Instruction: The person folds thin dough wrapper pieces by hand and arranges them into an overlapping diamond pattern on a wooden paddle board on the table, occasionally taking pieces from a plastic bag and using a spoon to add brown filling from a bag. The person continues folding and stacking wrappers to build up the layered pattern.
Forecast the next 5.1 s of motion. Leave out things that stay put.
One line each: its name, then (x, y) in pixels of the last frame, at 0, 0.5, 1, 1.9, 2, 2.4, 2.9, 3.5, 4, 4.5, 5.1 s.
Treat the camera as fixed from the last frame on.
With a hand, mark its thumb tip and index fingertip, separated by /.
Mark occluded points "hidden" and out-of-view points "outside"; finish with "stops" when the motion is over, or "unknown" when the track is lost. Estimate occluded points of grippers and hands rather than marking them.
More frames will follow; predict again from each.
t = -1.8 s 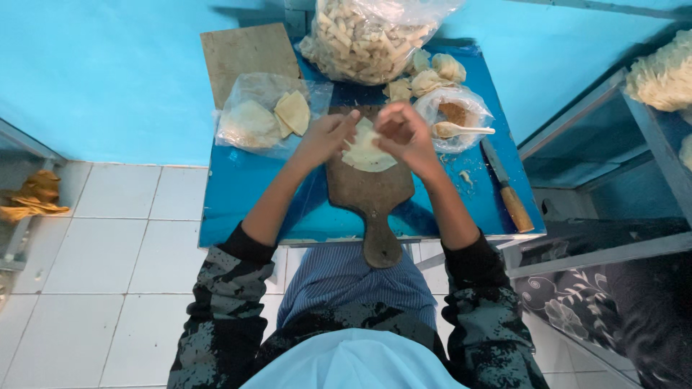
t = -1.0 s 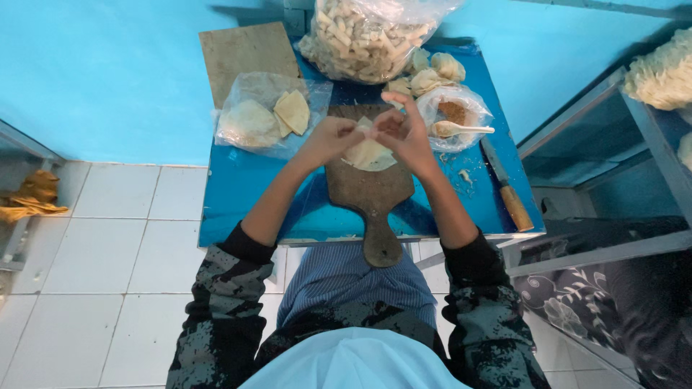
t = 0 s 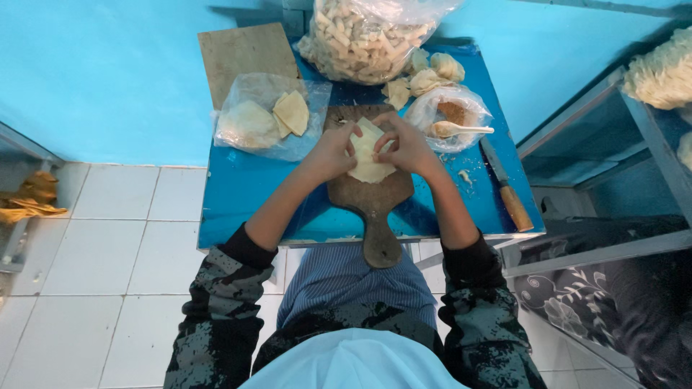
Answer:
thin triangular dough wrapper: hidden hidden hidden hidden hidden hidden hidden (346, 115) (374, 141) (369, 140) (365, 131)
small stack of dough wrappers: (292, 111) (292, 111) (296, 111) (303, 99) (343, 113) (366, 131) (371, 133) (413, 141) (412, 158) (400, 150) (386, 141)
left hand: (353, 158)/(358, 135) (318, 121)/(318, 113) (283, 120)/(284, 116) (297, 81)/(299, 85) (331, 98)/(333, 99) (361, 124)/(359, 123) (360, 125)/(357, 119) (343, 105)/(343, 99) (366, 138)/(369, 128) (357, 167)/(355, 151) (367, 143)/(352, 139)
right hand: (377, 160)/(377, 125) (377, 149)/(382, 121) (376, 146)/(382, 122) (372, 136)/(379, 111) (364, 143)/(377, 109) (366, 135)/(382, 104) (376, 130)/(391, 101) (410, 112)/(403, 99) (384, 141)/(386, 111) (387, 175)/(378, 150) (394, 138)/(400, 103)

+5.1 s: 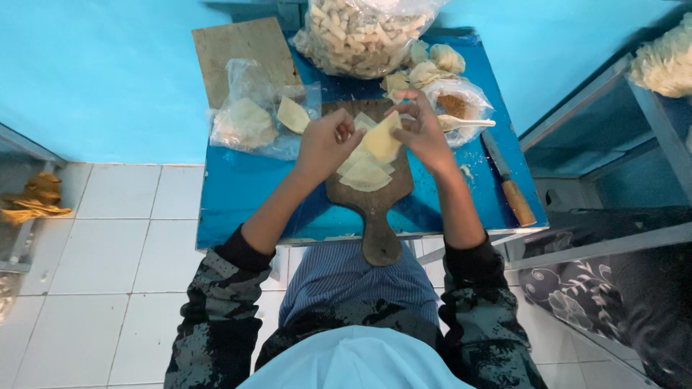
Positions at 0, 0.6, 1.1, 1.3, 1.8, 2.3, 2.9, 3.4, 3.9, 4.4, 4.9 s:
thin triangular dough wrapper: hidden hidden (364, 127) (353, 110) (365, 143) (368, 136) (366, 130) stops
small stack of dough wrappers: (382, 138) (369, 126) (376, 125) (392, 109) (394, 164) (414, 174) (412, 172) (378, 131) (375, 129) (374, 114) (395, 123)
left hand: (365, 140)/(350, 136) (374, 134)/(360, 126) (356, 122)/(355, 120) (335, 107)/(339, 111) (368, 135)/(369, 125) (363, 160)/(360, 137) (361, 179)/(350, 156) (380, 144)/(374, 130) (373, 139)/(365, 135) (337, 110)/(337, 114) (343, 118)/(349, 116)
right hand: (392, 134)/(398, 97) (375, 131)/(390, 99) (388, 122)/(399, 97) (418, 109)/(428, 95) (379, 125)/(382, 109) (382, 155)/(382, 127) (388, 157)/(392, 132) (382, 133)/(394, 104) (379, 133)/(394, 105) (419, 112)/(431, 98) (417, 115)/(427, 101)

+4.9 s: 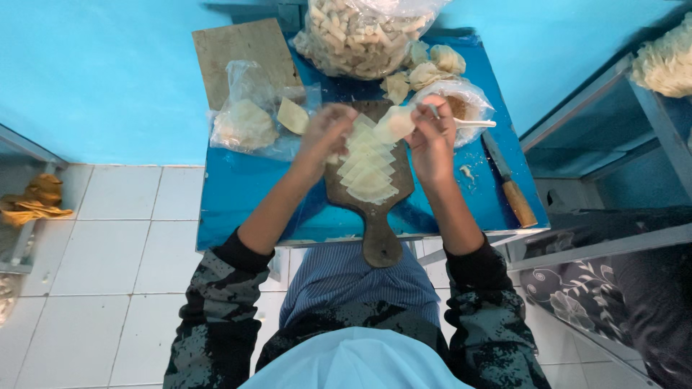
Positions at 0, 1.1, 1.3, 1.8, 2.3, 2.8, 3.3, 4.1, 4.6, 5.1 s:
small stack of dough wrappers: (395, 124) hidden hidden (389, 243) (385, 240) (389, 233) (388, 240) (385, 237) (407, 239) (381, 204)
thin triangular dough wrapper: hidden hidden hidden hidden hidden hidden hidden hidden (333, 237) (354, 204)
left hand: (343, 119)/(349, 117) (362, 205)/(353, 173) (361, 200)/(345, 180) (384, 239)/(385, 233) (380, 235)/(383, 232) (386, 238)/(385, 235) (387, 241)/(384, 237) (362, 233)/(366, 229) (333, 221)/(345, 215) (372, 207)/(365, 203)
right hand: (417, 116)/(427, 101) (391, 204)/(404, 183) (390, 213)/(406, 188) (401, 237)/(416, 209) (390, 243)/(408, 216) (395, 239)/(416, 214) (396, 245)/(415, 219) (400, 238)/(425, 206) (408, 239)/(431, 209) (396, 204)/(410, 188)

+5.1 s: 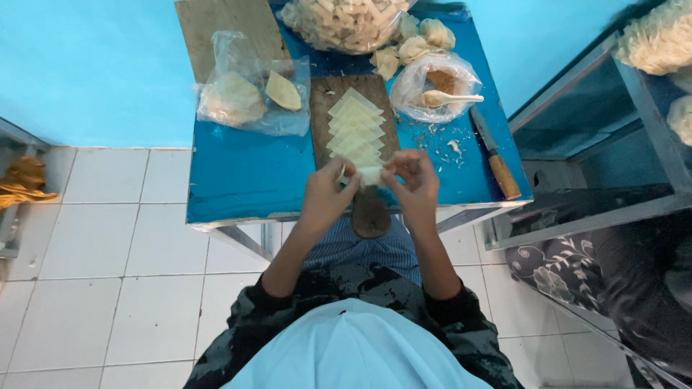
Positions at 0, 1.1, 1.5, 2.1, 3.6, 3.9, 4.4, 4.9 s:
small stack of dough wrappers: (370, 176) (363, 173) (357, 166) (359, 167) (361, 160) stops
thin triangular dough wrapper: (344, 176) (345, 183) (343, 182) hidden (359, 182) (365, 166) (365, 168) (367, 171)
left hand: (361, 178)/(354, 175) (352, 186)/(346, 166) (350, 185)/(344, 167) (341, 174)/(335, 167) (358, 174)/(346, 176) (355, 162)/(349, 158) (352, 183)/(345, 179) (353, 186)/(345, 182)
right hand: (385, 175)/(398, 159) (366, 170)/(368, 149) (365, 163)/(366, 140) (370, 175)/(377, 152) (372, 181)/(375, 142) (379, 157)/(380, 140) (379, 177)/(386, 152) (385, 175)/(393, 146)

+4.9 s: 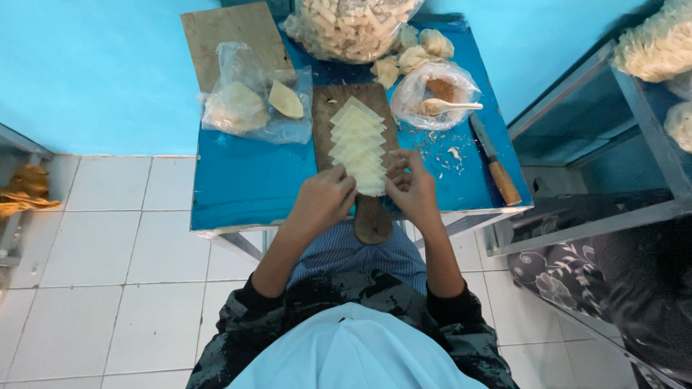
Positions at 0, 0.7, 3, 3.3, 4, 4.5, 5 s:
left hand: (355, 193)/(347, 189) (305, 104)/(312, 93) (412, 298)/(487, 273) (377, 194)/(404, 177) (345, 186)/(342, 173) (347, 188)/(342, 172) (355, 194)/(354, 183)
right hand: (386, 182)/(394, 153) (417, 179)/(429, 162) (465, 173)/(459, 155) (460, 171)/(453, 150) (460, 170)/(451, 154) (455, 172)/(441, 162) (385, 179)/(370, 164)

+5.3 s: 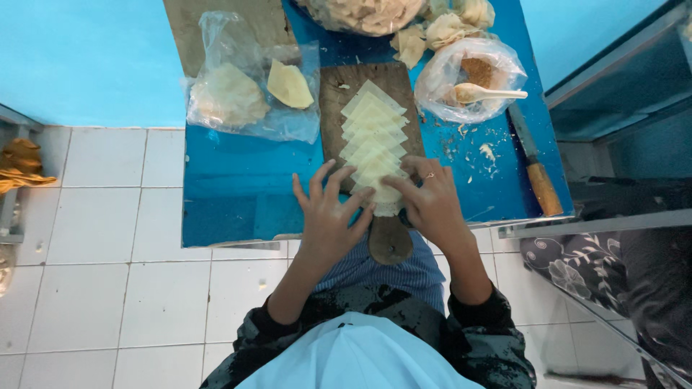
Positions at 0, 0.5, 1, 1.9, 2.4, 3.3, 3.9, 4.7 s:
right hand: (408, 195)/(388, 180) (403, 177)/(383, 157) (401, 171)/(376, 152) (398, 163)/(372, 141) (399, 150)/(373, 123) (431, 160)/(410, 128) (499, 184)/(483, 161) (398, 144)/(371, 127)

